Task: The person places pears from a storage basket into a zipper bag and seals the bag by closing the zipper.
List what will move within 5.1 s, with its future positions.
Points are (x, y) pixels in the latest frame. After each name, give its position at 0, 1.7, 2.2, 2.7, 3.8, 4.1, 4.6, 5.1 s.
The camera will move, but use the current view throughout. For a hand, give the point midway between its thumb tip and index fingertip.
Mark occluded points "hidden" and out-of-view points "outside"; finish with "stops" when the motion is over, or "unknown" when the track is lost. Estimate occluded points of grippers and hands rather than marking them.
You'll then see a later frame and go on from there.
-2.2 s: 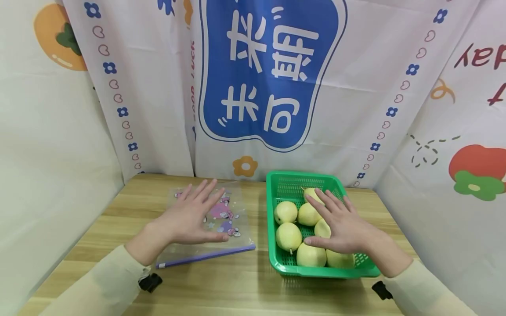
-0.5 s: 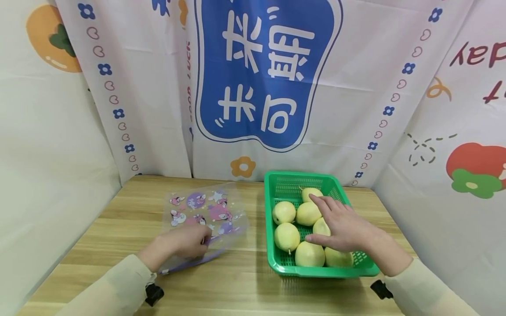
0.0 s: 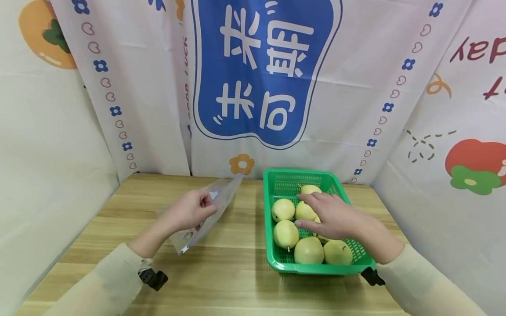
clear zipper bag with cartoon print: (207, 215) (224, 195) (226, 207) (233, 212) (235, 217) (234, 217) stops
yellow pear: (305, 211) (305, 211) (305, 211) (305, 211) (305, 211) (307, 212) (306, 213) (303, 186)
left hand: (204, 211) (196, 167) (199, 169) (212, 175) (230, 182) (230, 182) (229, 178) (228, 177)
right hand: (288, 209) (252, 189) (262, 200) (263, 199) (291, 195) (293, 209) (294, 213) (292, 186)

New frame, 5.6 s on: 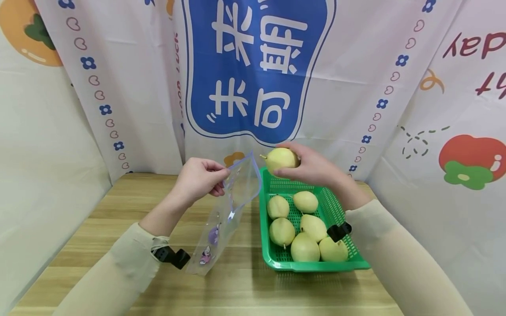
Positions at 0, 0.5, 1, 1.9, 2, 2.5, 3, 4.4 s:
clear zipper bag with cartoon print: (227, 212) (227, 212) (231, 218) (236, 217) (234, 218) (231, 217) stops
yellow pear: (281, 162) (264, 169) (255, 186) (244, 208) (229, 218) (227, 214) (225, 214) (221, 214)
left hand: (222, 175) (224, 175) (230, 174) (234, 175) (234, 175) (227, 174) stops
right hand: (268, 162) (255, 169) (247, 184) (254, 182) (256, 179) (279, 168) (292, 173) (294, 202)

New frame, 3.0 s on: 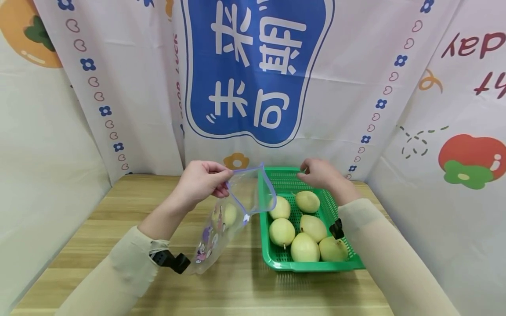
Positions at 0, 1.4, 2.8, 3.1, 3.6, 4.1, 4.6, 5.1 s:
yellow pear: (308, 202) (307, 203) (296, 170) (291, 158) (271, 160) (255, 192) (234, 215) (221, 232)
right hand: (292, 173) (293, 202) (290, 163) (285, 151) (266, 155) (242, 189) (239, 201) (267, 175)

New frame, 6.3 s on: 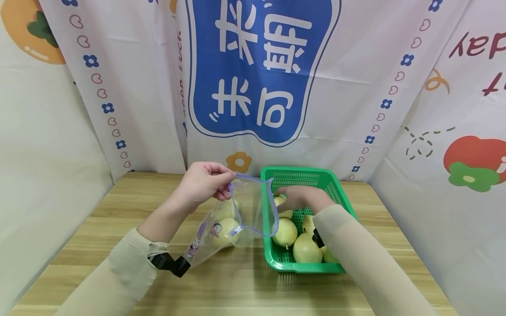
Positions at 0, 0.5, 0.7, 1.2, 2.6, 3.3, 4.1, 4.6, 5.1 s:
yellow pear: (282, 207) (288, 205) (292, 195) (301, 168) hidden hidden hidden hidden hidden
right hand: (266, 202) (273, 200) (278, 190) (287, 163) (233, 195) (278, 174) (295, 212) (296, 222) (295, 218)

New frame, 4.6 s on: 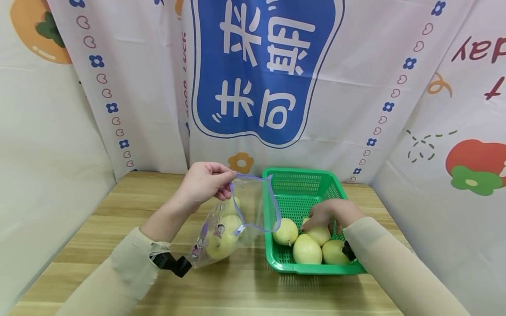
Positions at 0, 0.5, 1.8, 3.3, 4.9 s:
yellow pear: (317, 231) (314, 226) (262, 188) (249, 222) (248, 222)
right hand: (298, 223) (296, 219) (248, 186) (269, 182) (276, 220)

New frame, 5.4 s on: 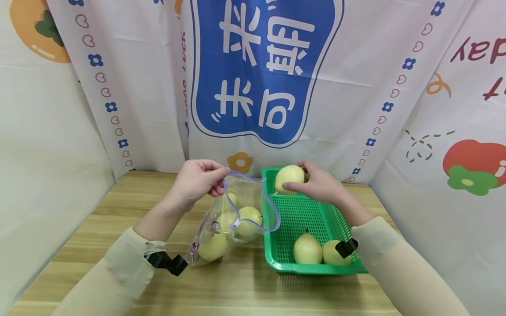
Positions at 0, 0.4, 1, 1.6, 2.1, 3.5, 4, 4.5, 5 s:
yellow pear: (290, 180) (270, 179) (233, 203) (219, 206) (219, 206) (219, 207) (218, 208) hidden hidden
yellow pear: (308, 250) (308, 250) (308, 250) (308, 250) (309, 250) (285, 182) (244, 194) (227, 220) (227, 220)
right hand: (282, 178) (262, 177) (249, 180) (278, 198) (293, 245) (277, 181) (248, 185) (272, 181) (294, 209)

